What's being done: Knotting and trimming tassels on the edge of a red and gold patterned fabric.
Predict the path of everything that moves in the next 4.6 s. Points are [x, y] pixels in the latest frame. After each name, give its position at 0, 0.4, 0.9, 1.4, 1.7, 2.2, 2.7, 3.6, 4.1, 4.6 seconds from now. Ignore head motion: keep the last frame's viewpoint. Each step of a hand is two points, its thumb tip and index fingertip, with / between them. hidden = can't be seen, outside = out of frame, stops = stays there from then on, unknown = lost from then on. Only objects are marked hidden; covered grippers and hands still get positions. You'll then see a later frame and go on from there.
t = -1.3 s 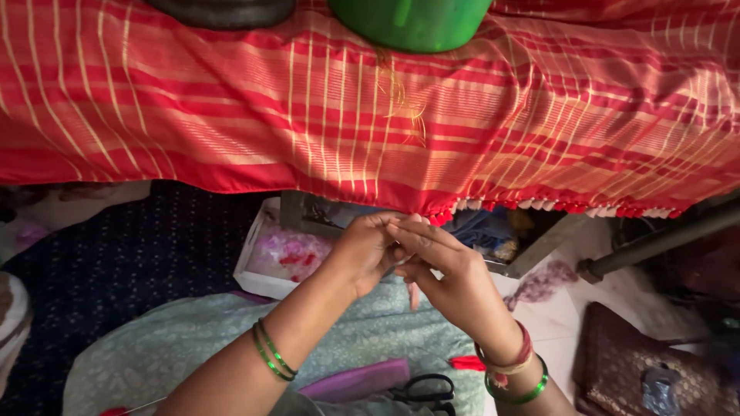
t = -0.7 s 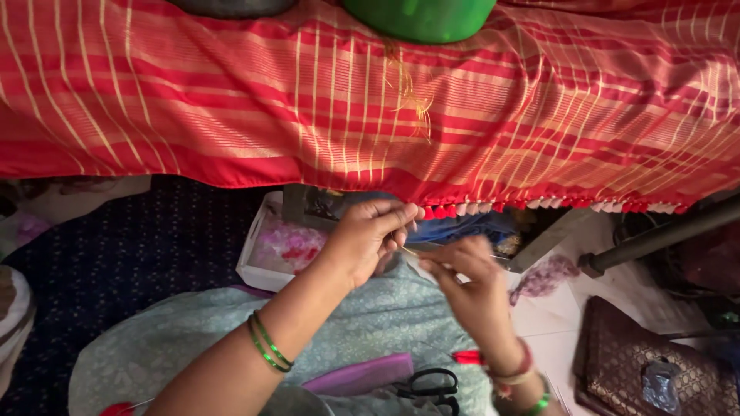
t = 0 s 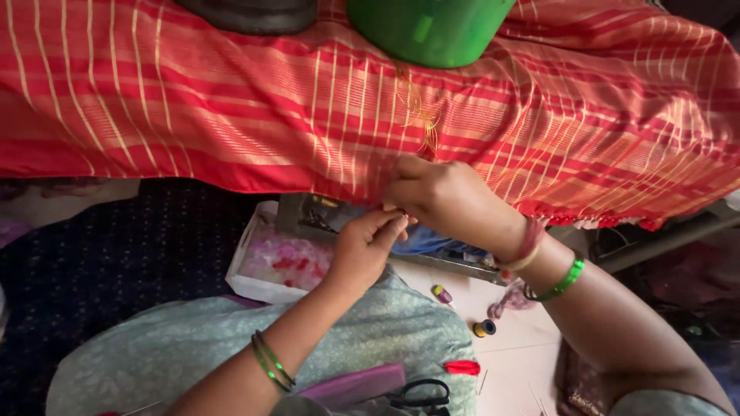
pale pink thread tassel: hidden hidden [389, 257] [390, 259] [390, 259] [397, 262] [405, 265] [420, 256] stops
left hand: [405, 223]/[411, 223] [411, 221]/[408, 213] [408, 225]/[410, 221] [408, 229]/[409, 221] [408, 227]/[411, 228] [409, 231]/[402, 223] [420, 237]/[420, 237] [412, 238]/[405, 231] [433, 245]/[428, 242] [427, 244]/[426, 243]
right hand: [399, 206]/[395, 199] [406, 198]/[398, 183] [448, 240]/[440, 232] [414, 207]/[409, 202] [427, 227]/[422, 215] [409, 224]/[392, 204] [445, 226]/[443, 219] [428, 228]/[427, 234] [430, 232]/[439, 234] [436, 233]/[443, 229]

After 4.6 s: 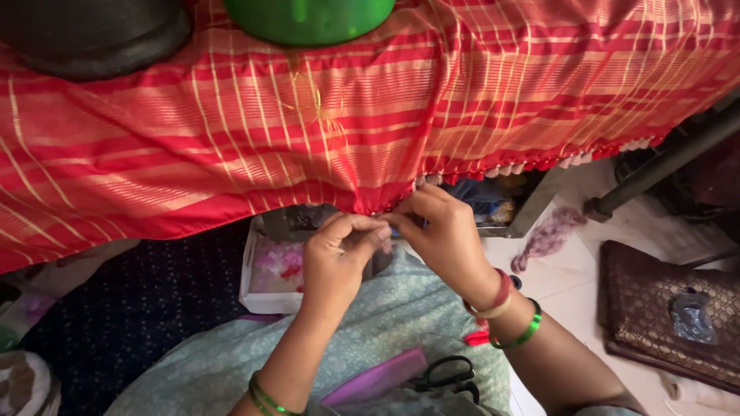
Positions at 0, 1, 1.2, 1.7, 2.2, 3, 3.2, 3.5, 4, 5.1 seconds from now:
pale pink thread tassel: [382, 243] [367, 244] [369, 254] [378, 247] [374, 255] [365, 248] [374, 248] [374, 236] [362, 265] [380, 245]
thin gold tying thread: hidden hidden hidden hidden hidden hidden [371, 209] [385, 213] hidden [370, 217]
left hand: [386, 231]/[384, 231] [365, 228]/[363, 220] [376, 230]/[377, 230] [393, 249]/[390, 244] [368, 231]/[378, 207] [361, 209]/[353, 214] [357, 211]/[350, 216] [376, 217]/[378, 209] [364, 218]/[364, 220] [348, 209]/[343, 214]
right hand: [391, 218]/[397, 213] [381, 224]/[372, 211] [391, 230]/[388, 218] [390, 226]/[396, 217] [391, 234]/[391, 226] [409, 224]/[379, 216] [412, 217]/[390, 209] [400, 220]/[393, 215] [381, 218]/[369, 208] [399, 212]/[400, 213]

